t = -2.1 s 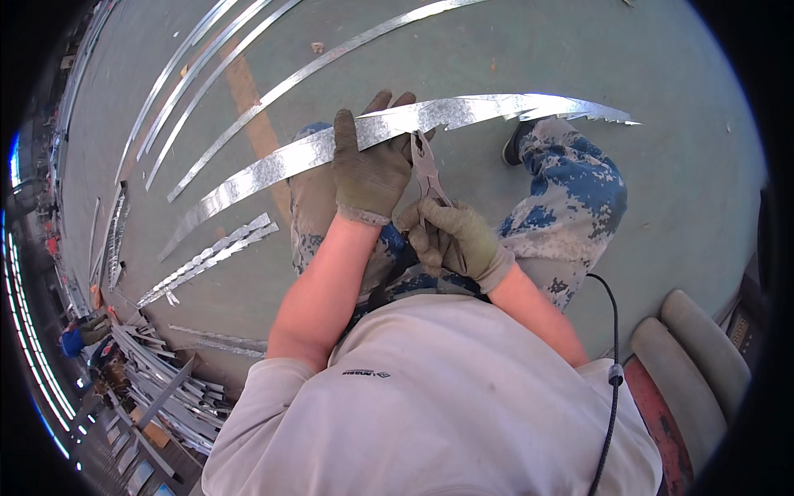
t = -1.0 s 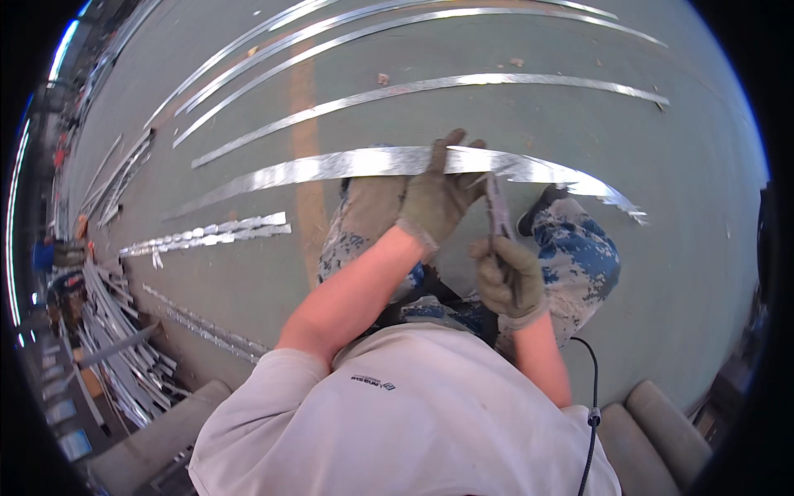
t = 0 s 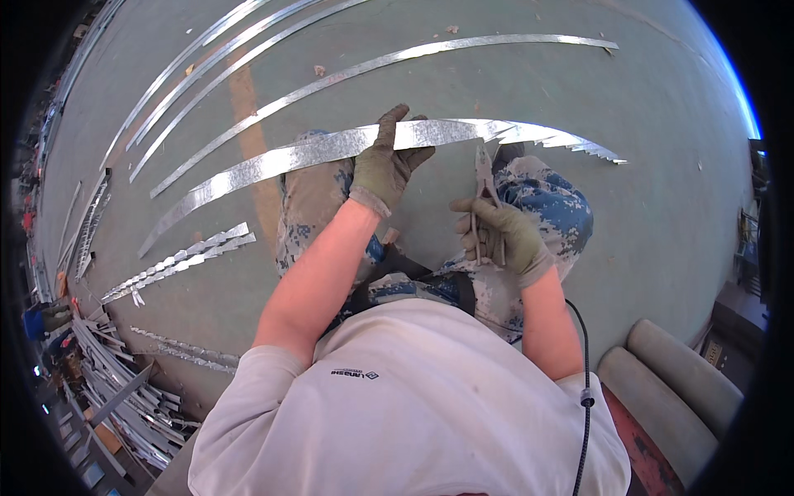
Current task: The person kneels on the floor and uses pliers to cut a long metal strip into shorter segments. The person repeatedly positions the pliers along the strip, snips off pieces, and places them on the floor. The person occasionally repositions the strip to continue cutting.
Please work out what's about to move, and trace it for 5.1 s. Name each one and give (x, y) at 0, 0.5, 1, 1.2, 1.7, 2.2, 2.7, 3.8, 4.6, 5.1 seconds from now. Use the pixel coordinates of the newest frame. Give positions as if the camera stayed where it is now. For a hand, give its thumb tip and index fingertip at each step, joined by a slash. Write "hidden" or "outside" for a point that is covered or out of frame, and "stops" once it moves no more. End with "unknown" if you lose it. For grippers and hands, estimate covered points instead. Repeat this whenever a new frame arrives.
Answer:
wide notched metal strip: (399, 134) (401, 137) (403, 137) (404, 137) (404, 137) (404, 139) (407, 140) (384, 140) stops
steel pliers: (485, 192) (443, 194) (441, 191) (442, 190) (440, 189) (436, 191) (433, 192) (426, 193) (417, 193) (413, 195)
left hand: (386, 117)/(405, 110) (391, 116)/(408, 110) (394, 116)/(409, 111) (393, 118)/(410, 111) (392, 118)/(408, 111) (384, 120)/(407, 115) (379, 126)/(400, 118) (364, 124)/(388, 115) (337, 125)/(383, 116) (324, 129)/(376, 121)
right hand: (479, 204)/(458, 210) (430, 207)/(432, 220) (428, 202)/(430, 217) (428, 202)/(429, 216) (429, 204)/(429, 220) (426, 205)/(420, 221) (435, 209)/(405, 221) (413, 209)/(413, 220) (405, 211)/(403, 223) (409, 215)/(391, 227)

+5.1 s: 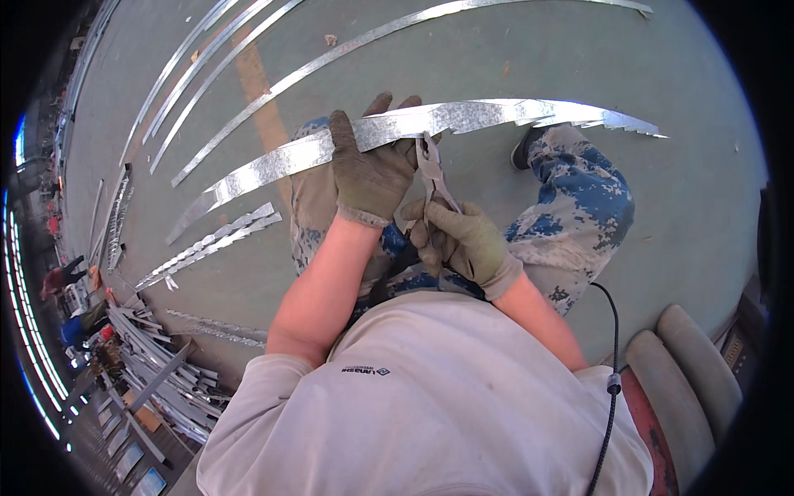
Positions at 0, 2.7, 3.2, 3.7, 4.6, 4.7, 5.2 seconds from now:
wide notched metal strip: (399, 123) (390, 107) (374, 106) (379, 117) (405, 112) stops
steel pliers: (434, 182) (557, 117) (608, 93) (592, 122) (474, 167) stops
left hand: (329, 115)/(389, 99) (422, 84)/(442, 69) (375, 95)/(400, 71) (358, 97)/(390, 88) stops
right hand: (430, 206)/(411, 218) (557, 99)/(529, 81) (607, 78)/(588, 59) (585, 103)/(566, 94) (463, 190)/(462, 185) (465, 188)/(465, 184) (460, 182)/(459, 186)

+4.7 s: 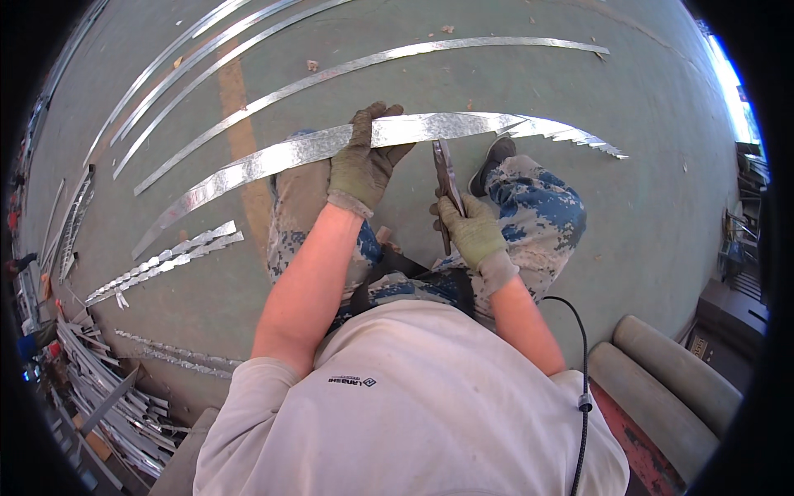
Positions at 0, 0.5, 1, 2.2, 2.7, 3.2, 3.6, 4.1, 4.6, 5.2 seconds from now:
wide notched metal strip: (395, 130) (395, 130) (398, 133) (381, 131) (380, 134) (378, 134) (378, 137) (380, 140) (383, 134) (385, 134)
steel pliers: (447, 184) (446, 181) (442, 184) (425, 194) (427, 184) (428, 182) (424, 186) (423, 191) (428, 188) (424, 193)
left hand: (359, 113)/(382, 108) (358, 113)/(381, 108) (352, 117)/(373, 110) (347, 114)/(374, 109) (352, 115)/(381, 110) (353, 116)/(382, 110) (348, 119)/(378, 113) (339, 125)/(369, 117) (342, 121)/(373, 113) (350, 117)/(377, 112)
right hand: (439, 202)/(436, 200) (435, 195)/(431, 201) (435, 199)/(426, 215) (418, 211)/(409, 222) (417, 199)/(415, 212) (416, 200)/(416, 209) (413, 204)/(413, 222) (426, 210)/(400, 220) (433, 206)/(395, 212) (395, 236)/(396, 222)

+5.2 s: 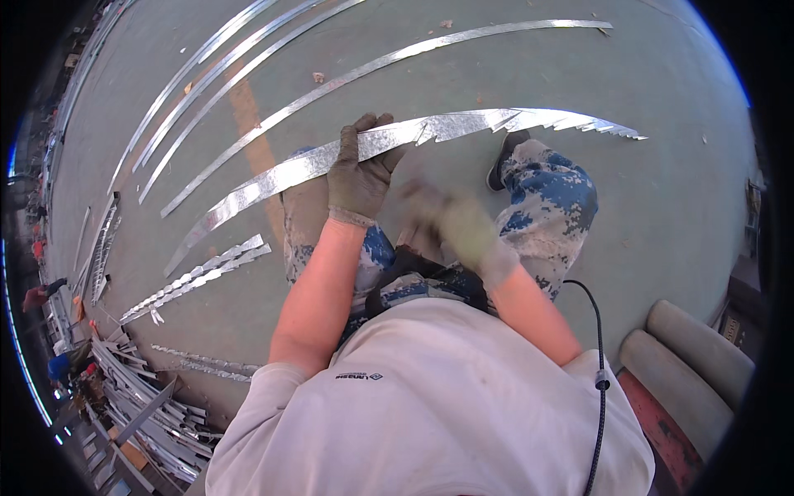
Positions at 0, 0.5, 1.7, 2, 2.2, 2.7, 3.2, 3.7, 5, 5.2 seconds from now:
wide notched metal strip: (382, 139) (386, 137) (418, 104) (404, 118) (413, 135) (395, 137) (379, 141) (374, 145) stops
steel pliers: (424, 192) (432, 168) (451, 95) (475, 106) (475, 124) (461, 171) (448, 188) (440, 187) (434, 186) (433, 187)
left hand: (346, 128)/(373, 119) (351, 128)/(376, 118) (296, 127)/(326, 99) (339, 128)/(358, 103) (356, 139)/(374, 119) (359, 132)/(376, 117) (360, 130)/(379, 115) (365, 132)/(386, 115) stops
right hand: (400, 236)/(402, 222) (421, 193)/(417, 205) (438, 108)/(417, 115) (460, 113)/(440, 115) (459, 125)/(447, 128) (451, 184)/(438, 187) (441, 205)/(436, 206) (436, 209)/(438, 205) (426, 205)/(426, 208) (426, 207)/(430, 211)

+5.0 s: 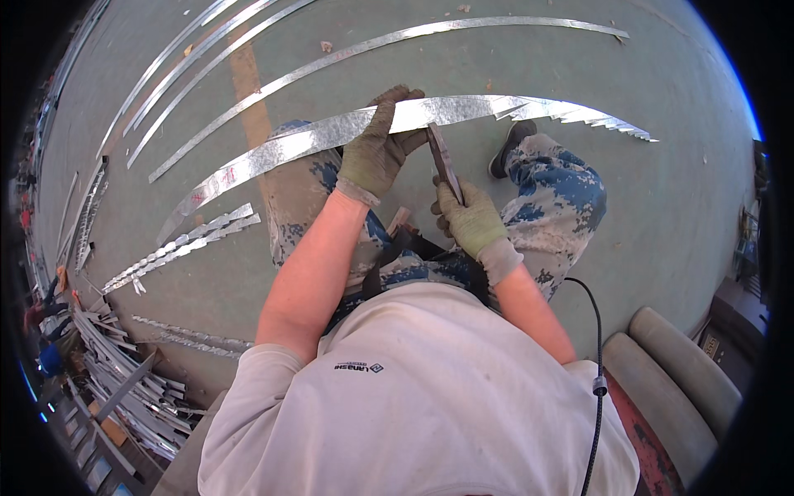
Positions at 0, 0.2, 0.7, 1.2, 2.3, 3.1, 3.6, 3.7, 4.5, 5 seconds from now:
wide notched metal strip: (387, 119) (389, 119) (388, 124) (382, 124) (371, 128) (375, 130) (370, 129) (369, 130) stops
steel pliers: (445, 167) (444, 168) (437, 174) (441, 181) (429, 173) (423, 180) (426, 177) (426, 178) (407, 181) (417, 175)
left hand: (386, 102)/(406, 90) (384, 104)/(404, 91) (375, 110)/(397, 98) (364, 111)/(387, 97) (351, 111)/(374, 98) (342, 120)/(366, 106) stops
right hand: (436, 186)/(434, 189) (435, 188)/(437, 193) (434, 194)/(416, 211) (439, 197)/(412, 203) (417, 197)/(420, 201) (415, 202)/(417, 220) (419, 203)/(419, 214) (420, 205)/(419, 213) (407, 208)/(411, 210) (428, 196)/(432, 192)

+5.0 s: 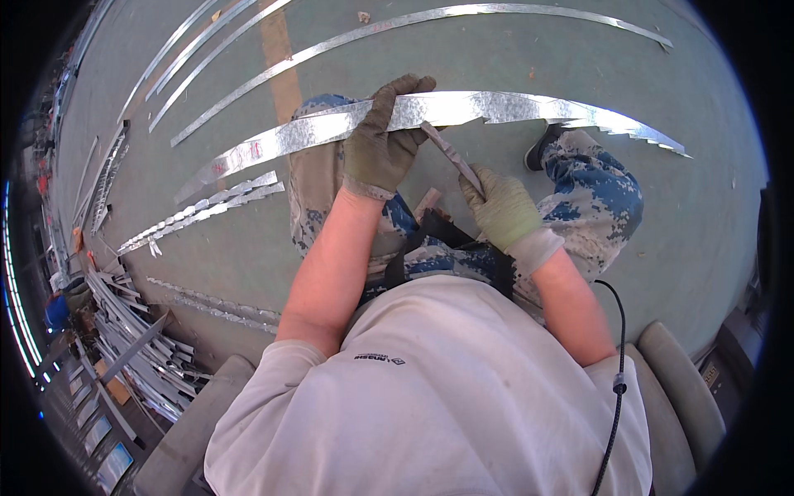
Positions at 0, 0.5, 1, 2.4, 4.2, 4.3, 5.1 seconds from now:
steel pliers: (454, 159) (462, 154) (453, 159) (455, 160) (438, 168) (438, 167) (446, 162)
right hand: (464, 182)/(468, 178) (471, 181)/(474, 181) (456, 184)/(456, 178) (458, 185)/(461, 180) (420, 195)/(424, 201) (417, 195)/(421, 201) (442, 197)/(446, 205)

